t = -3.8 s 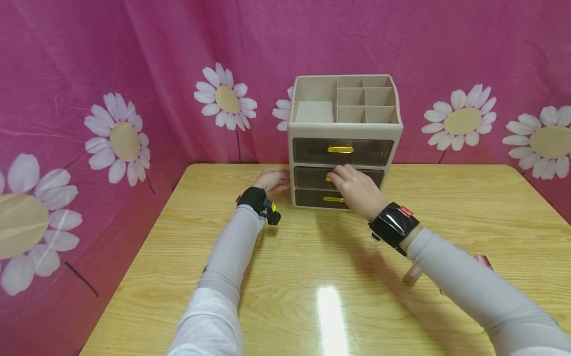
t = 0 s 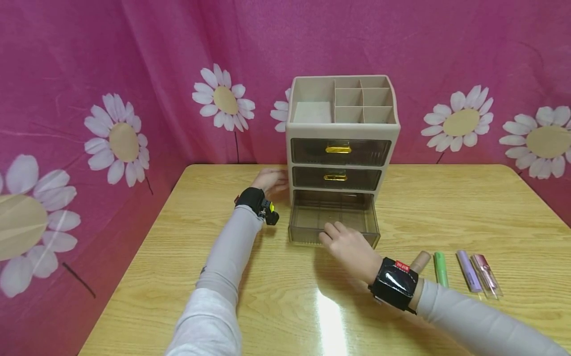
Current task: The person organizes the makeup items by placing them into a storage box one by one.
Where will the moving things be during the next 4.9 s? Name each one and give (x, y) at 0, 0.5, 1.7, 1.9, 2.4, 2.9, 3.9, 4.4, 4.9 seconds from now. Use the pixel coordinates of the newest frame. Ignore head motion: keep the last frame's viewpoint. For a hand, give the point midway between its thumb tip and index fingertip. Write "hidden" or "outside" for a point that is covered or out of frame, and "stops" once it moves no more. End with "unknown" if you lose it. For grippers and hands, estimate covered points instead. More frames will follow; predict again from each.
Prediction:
beige makeup tube: (418, 264) (418, 264) (418, 264) (418, 264) (418, 275) (416, 272) (354, 203) (315, 211) (307, 220)
right hand: (330, 234) (330, 237) (405, 253) (411, 261) (409, 267) (406, 266) (353, 207) (320, 213) (312, 220)

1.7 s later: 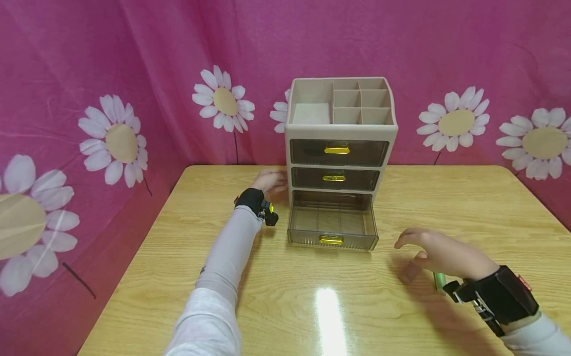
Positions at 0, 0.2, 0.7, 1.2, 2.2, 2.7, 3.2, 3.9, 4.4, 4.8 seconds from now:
beige makeup tube: (413, 269) (413, 269) (411, 271) (408, 269) (350, 201) (313, 210) (306, 220) (303, 227) (303, 229) hidden
right hand: (403, 253) (409, 261) (407, 266) (404, 266) (351, 207) (319, 213) (311, 221) (310, 224) stops

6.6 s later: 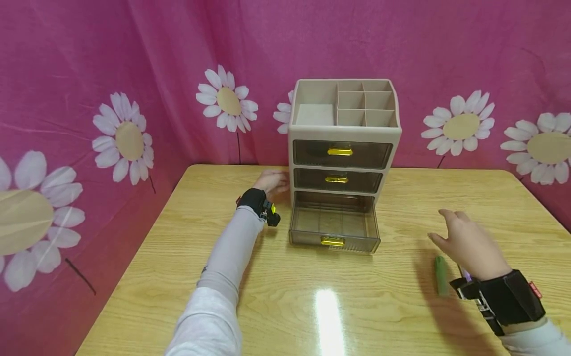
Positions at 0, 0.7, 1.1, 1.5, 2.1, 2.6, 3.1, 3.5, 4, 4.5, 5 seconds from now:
green makeup tube: (442, 276) (439, 273) (439, 273) (436, 262) (390, 204) (342, 203) (320, 210) (315, 217) (311, 224) (310, 227) (311, 230)
right hand: (431, 223) (432, 263) (433, 261) (425, 246) (377, 197) (332, 199) (311, 209) (306, 216) (309, 223) (311, 226) (312, 226)

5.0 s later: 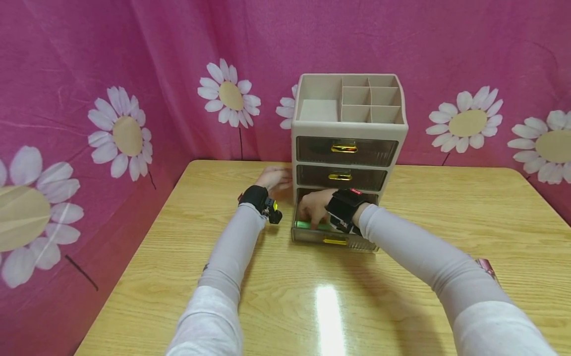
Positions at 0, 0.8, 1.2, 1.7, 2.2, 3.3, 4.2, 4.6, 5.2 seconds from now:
lilac makeup tube: (477, 282) (477, 282) (477, 282) (477, 282) (477, 282) (471, 273) (407, 209) (358, 199) (321, 204)
right hand: (315, 224) (313, 200) (359, 196) (442, 211) (465, 251) (462, 270) (401, 208) (359, 201) (328, 204)

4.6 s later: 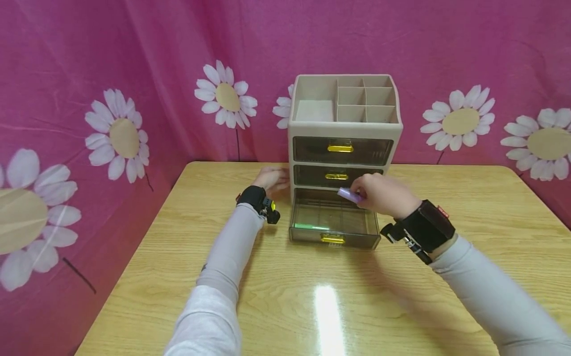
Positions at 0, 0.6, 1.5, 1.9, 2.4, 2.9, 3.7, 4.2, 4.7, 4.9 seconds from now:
lilac makeup tube: (354, 198) (318, 203) (311, 215) (311, 217) stops
right hand: (356, 200) (326, 203) (316, 213) (316, 216) (315, 217) (313, 214) (349, 195) (419, 203) (465, 238) (466, 252)

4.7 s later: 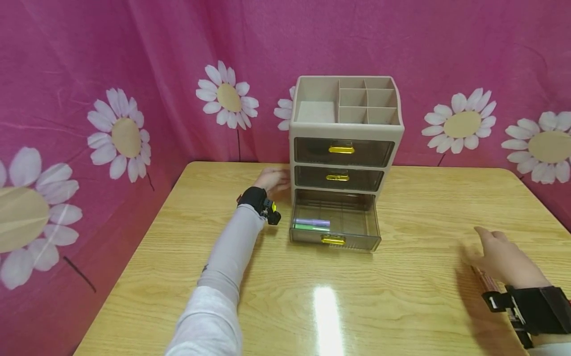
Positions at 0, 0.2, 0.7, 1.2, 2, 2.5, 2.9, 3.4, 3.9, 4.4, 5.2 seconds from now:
metallic pink lip gloss tube: (487, 280) (487, 280) (480, 267) (460, 237) (355, 193) (316, 200) (307, 205) (308, 209) (308, 210) stops
right hand: (466, 240) (467, 255) (471, 262) (448, 235) (352, 192) (315, 200) (310, 206) (311, 210) (311, 210) (311, 211) (325, 217)

